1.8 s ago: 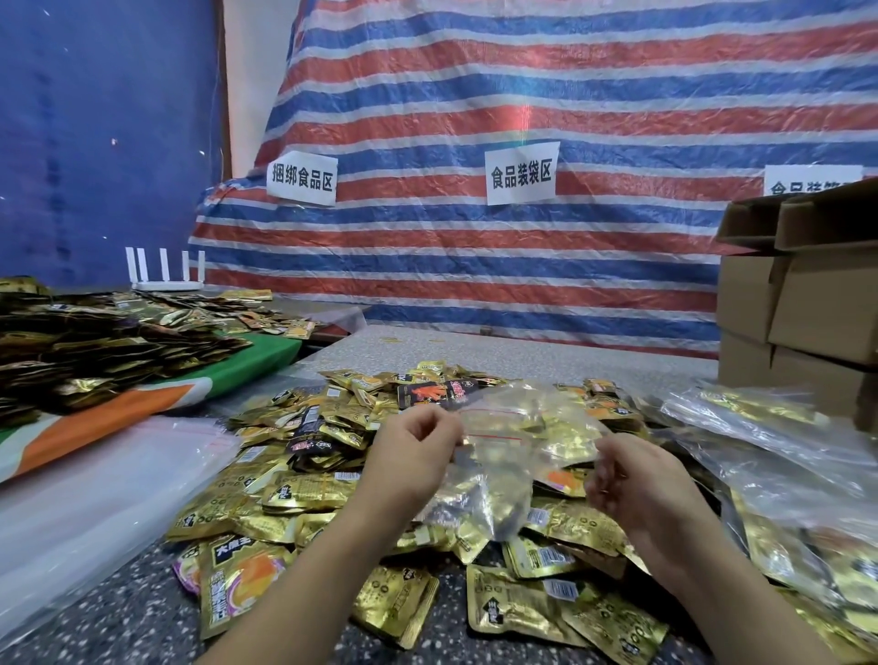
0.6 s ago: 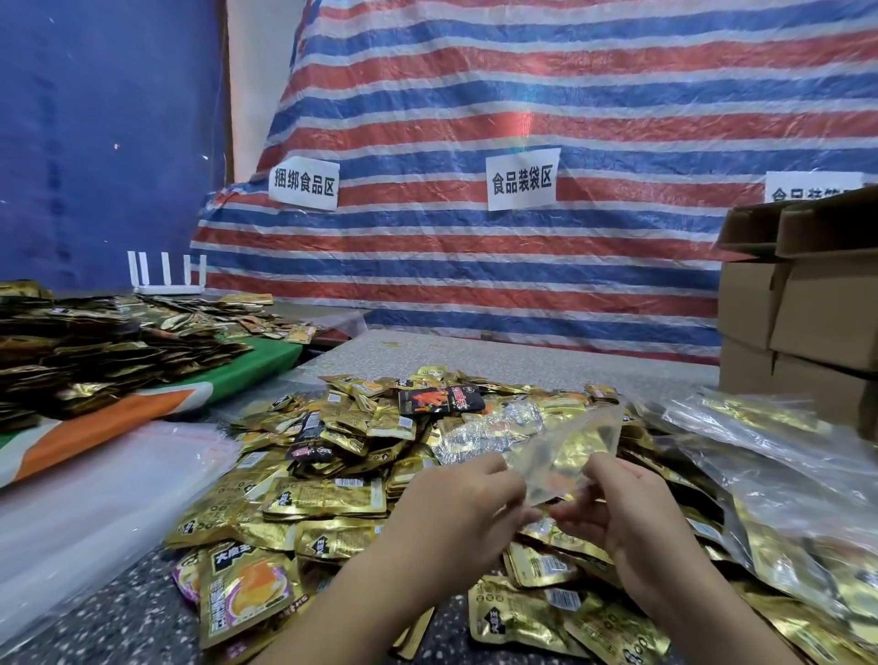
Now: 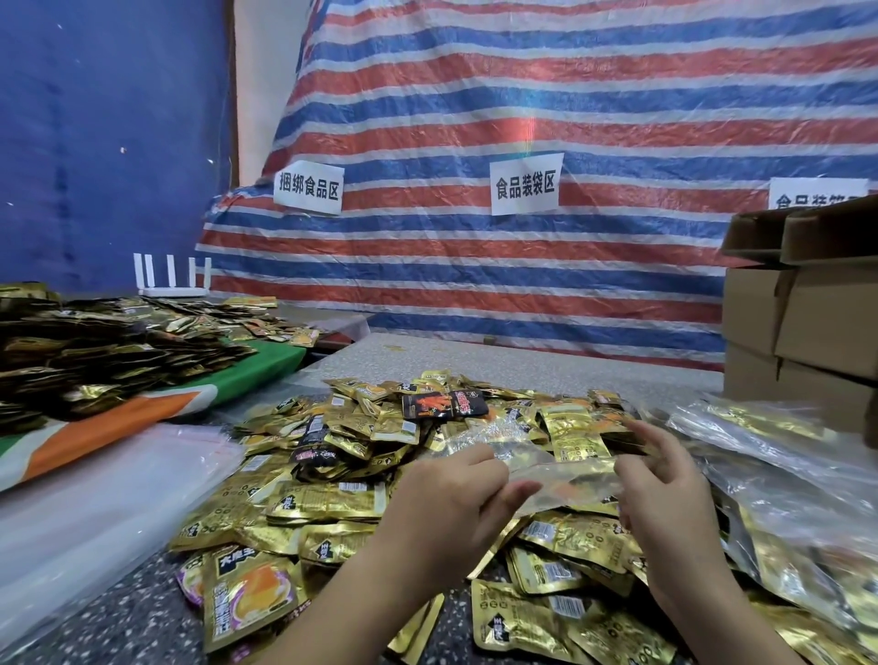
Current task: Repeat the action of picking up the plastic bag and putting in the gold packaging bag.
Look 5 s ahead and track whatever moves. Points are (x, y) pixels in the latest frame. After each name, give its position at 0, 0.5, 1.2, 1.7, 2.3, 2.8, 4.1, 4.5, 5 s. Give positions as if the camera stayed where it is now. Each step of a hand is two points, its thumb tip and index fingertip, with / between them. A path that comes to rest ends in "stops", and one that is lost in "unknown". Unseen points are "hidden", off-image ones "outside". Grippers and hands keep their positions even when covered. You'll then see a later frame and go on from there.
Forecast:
clear zip plastic bag: (542, 473) (539, 487) (507, 509) (501, 508) (508, 509) (512, 521) (485, 530) (504, 489) (512, 504)
gold snack packet bundle: (573, 433) (573, 433) (573, 433) (562, 427) (585, 387) (588, 377) (538, 487) (557, 463) (530, 498)
left hand: (530, 467)/(487, 503) (503, 441)/(477, 493) (482, 427)/(454, 484) (481, 427)/(448, 482) (477, 423)/(456, 480) (484, 427)/(465, 487) (490, 427)/(478, 474) (475, 423)/(491, 431) (486, 435)/(506, 443)
right hand: (619, 454)/(612, 419) (611, 463)/(585, 472) (612, 412)/(611, 439) (556, 432)/(587, 427) (583, 384)/(590, 388) (617, 378)/(587, 366) (548, 509)/(540, 491) (564, 482)/(557, 462) (548, 513)/(535, 504)

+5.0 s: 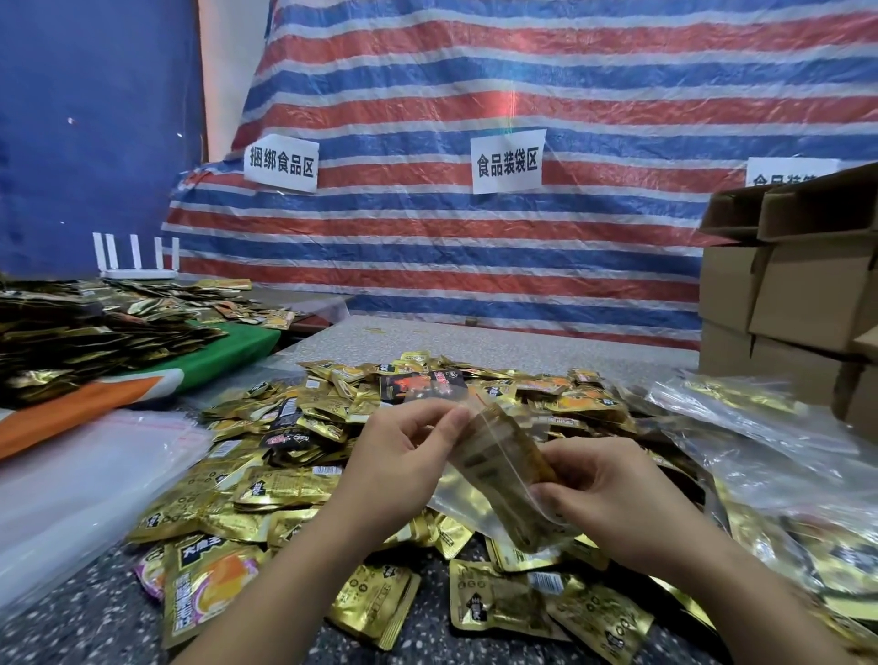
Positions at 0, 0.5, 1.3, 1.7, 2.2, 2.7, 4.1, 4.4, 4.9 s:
clear zip plastic bag: (491, 483) (491, 491) (497, 404) (509, 432) (551, 428) (558, 432) (549, 438) (533, 433) (470, 369)
gold snack packet bundle: (508, 476) (497, 512) (487, 508) (462, 528) (484, 494) (493, 488) (495, 503) (482, 501) (445, 453)
left hand: (463, 413)/(485, 420) (474, 424)/(483, 432) (448, 262)/(464, 278) (487, 280)/(503, 295) (523, 276)/(532, 294) (541, 280)/(550, 295) (538, 281)/(546, 302) (527, 273)/(536, 297) (424, 234)/(442, 259)
right hand: (528, 491)/(514, 482) (515, 467)/(515, 480) (557, 307)/(556, 306) (535, 287)/(541, 249) (550, 291)/(559, 321) (536, 288)/(544, 312) (538, 297)/(539, 308) (535, 296)/(536, 311) (543, 304)/(550, 325)

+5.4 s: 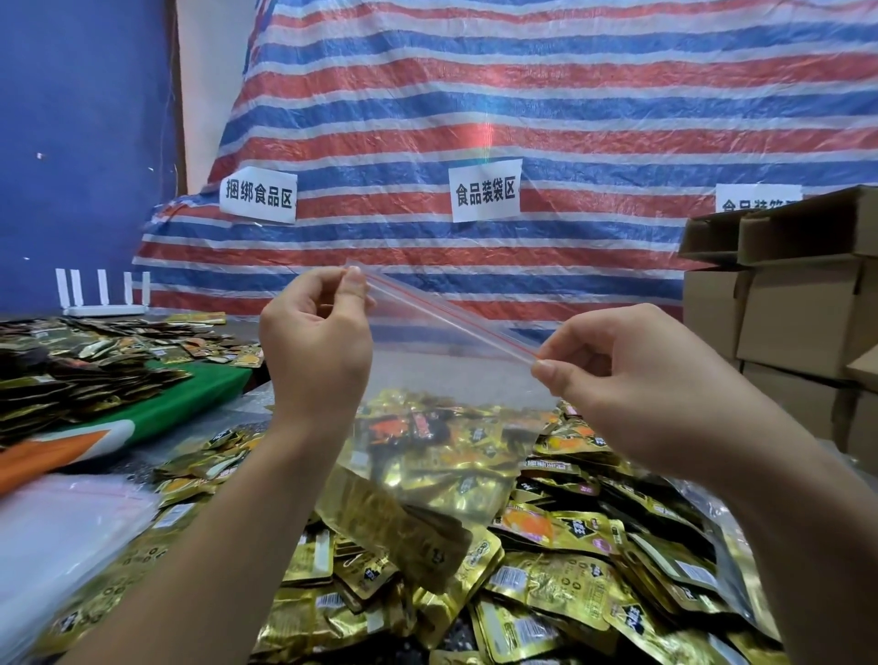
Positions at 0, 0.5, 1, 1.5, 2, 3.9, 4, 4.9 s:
clear zip plastic bag: (428, 418) (425, 419) (425, 414) (426, 422) (425, 419) (317, 559) (352, 568) (732, 409)
gold snack packet bundle: (394, 528) (385, 534) (386, 523) (378, 541) (382, 535) hidden (369, 633) (724, 420)
left hand: (350, 264)/(374, 282) (351, 260)/(375, 278) (348, 257)/(372, 275) (355, 259)/(380, 274) (350, 260)/(374, 281) (390, 471)/(376, 478) (423, 427)/(403, 444) (505, 403)/(494, 403)

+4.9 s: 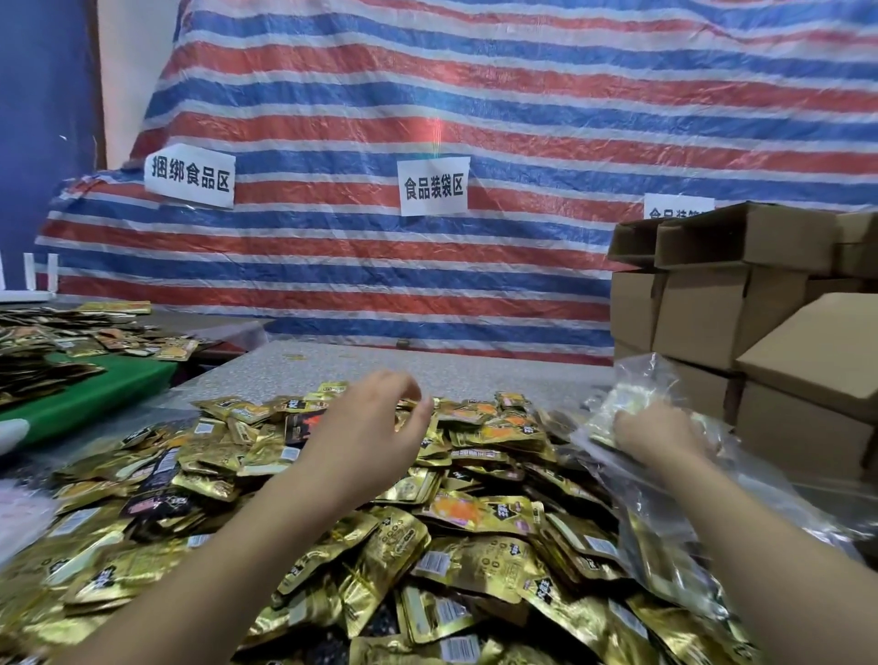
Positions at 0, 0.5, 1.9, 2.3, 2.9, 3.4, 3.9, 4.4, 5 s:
gold snack packet bundle: (634, 407) hidden (642, 432) stops
clear zip plastic bag: hidden hidden hidden hidden hidden outside outside (320, 387) (507, 429)
left hand: (432, 394)/(423, 394) (436, 396)/(425, 396) (405, 357)/(387, 406) (234, 378)/(230, 424) (29, 497)/outside outside (13, 431)/(23, 430) (276, 298)/(308, 321) (461, 318)/(506, 296)
right hand: (621, 416)/(657, 427) (579, 398)/(609, 407) (449, 317)/(432, 381) (427, 320)/(417, 385) (396, 340)/(393, 399) (389, 349)/(389, 406) (384, 356)/(385, 414) (395, 361)/(393, 413) (506, 277)/(451, 322)

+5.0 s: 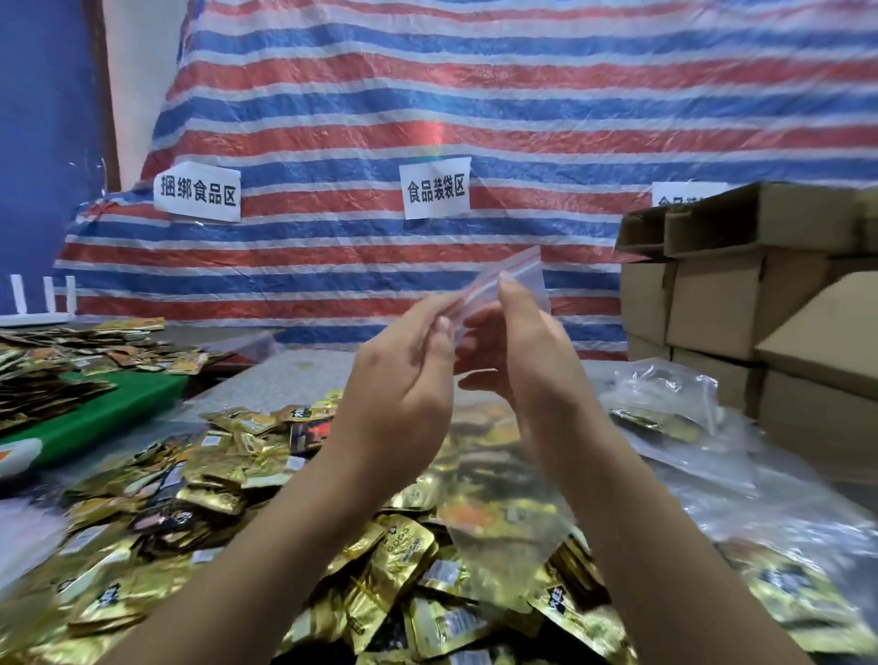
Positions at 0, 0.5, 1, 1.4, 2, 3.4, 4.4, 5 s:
clear zip plastic bag: (505, 432) (474, 391) (463, 406) (470, 407) (465, 451) (478, 414) (384, 592) (350, 633)
gold snack packet bundle with orange picture: (383, 464) (383, 464) (383, 464) (383, 464) (383, 464) (383, 464) (383, 464) (342, 467)
left hand: (450, 318)/(495, 293) (465, 335)/(498, 327) (437, 335)/(426, 362) (437, 365)/(430, 383) (461, 417)/(428, 424) (461, 415)/(444, 424) (343, 465)/(306, 518) (333, 496)/(285, 546)
right hand: (498, 274)/(444, 323) (491, 312)/(480, 343) (430, 338)/(422, 365) (437, 356)/(428, 373) (436, 404)/(430, 422) (494, 345)/(479, 364) (431, 450)/(430, 436) (391, 478)/(381, 444)

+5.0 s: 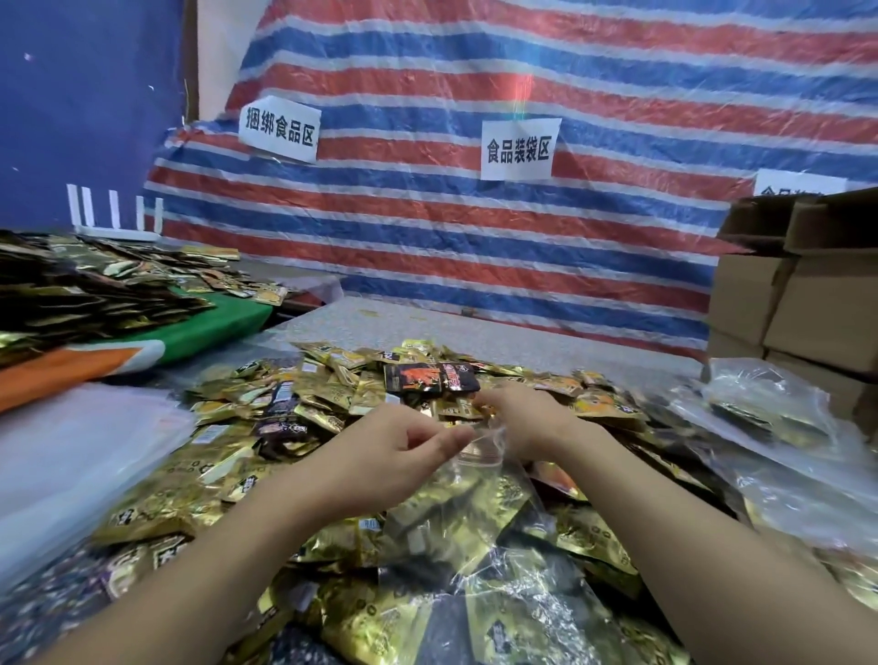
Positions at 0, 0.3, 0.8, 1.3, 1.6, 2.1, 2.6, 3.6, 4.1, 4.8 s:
clear zip plastic bag: (487, 555) (478, 550) (486, 551) (494, 568) (466, 558) (428, 561) (421, 559) (397, 553) (421, 545) (478, 446)
gold snack packet bundle with orange picture: (464, 409) (480, 401) (588, 317) (524, 360) (527, 405) (525, 425) (534, 438) (472, 469) (478, 480) (457, 564)
left hand: (480, 431)/(417, 470) (465, 414)/(404, 460) (469, 412)/(413, 459) (485, 425)/(421, 466) (474, 401)/(418, 457) (461, 375)/(439, 435) (439, 400)/(456, 382) (428, 369)/(438, 376) (445, 383)/(462, 402) (450, 352)/(486, 394)
right hand: (484, 429)/(471, 396) (506, 410)/(492, 403) (604, 302)/(564, 310) (533, 350)/(508, 341) (532, 390)/(505, 378) (523, 409)/(498, 402) (524, 425)/(510, 424) (461, 426)/(474, 454) (466, 443)/(513, 479) (528, 316)/(551, 345)

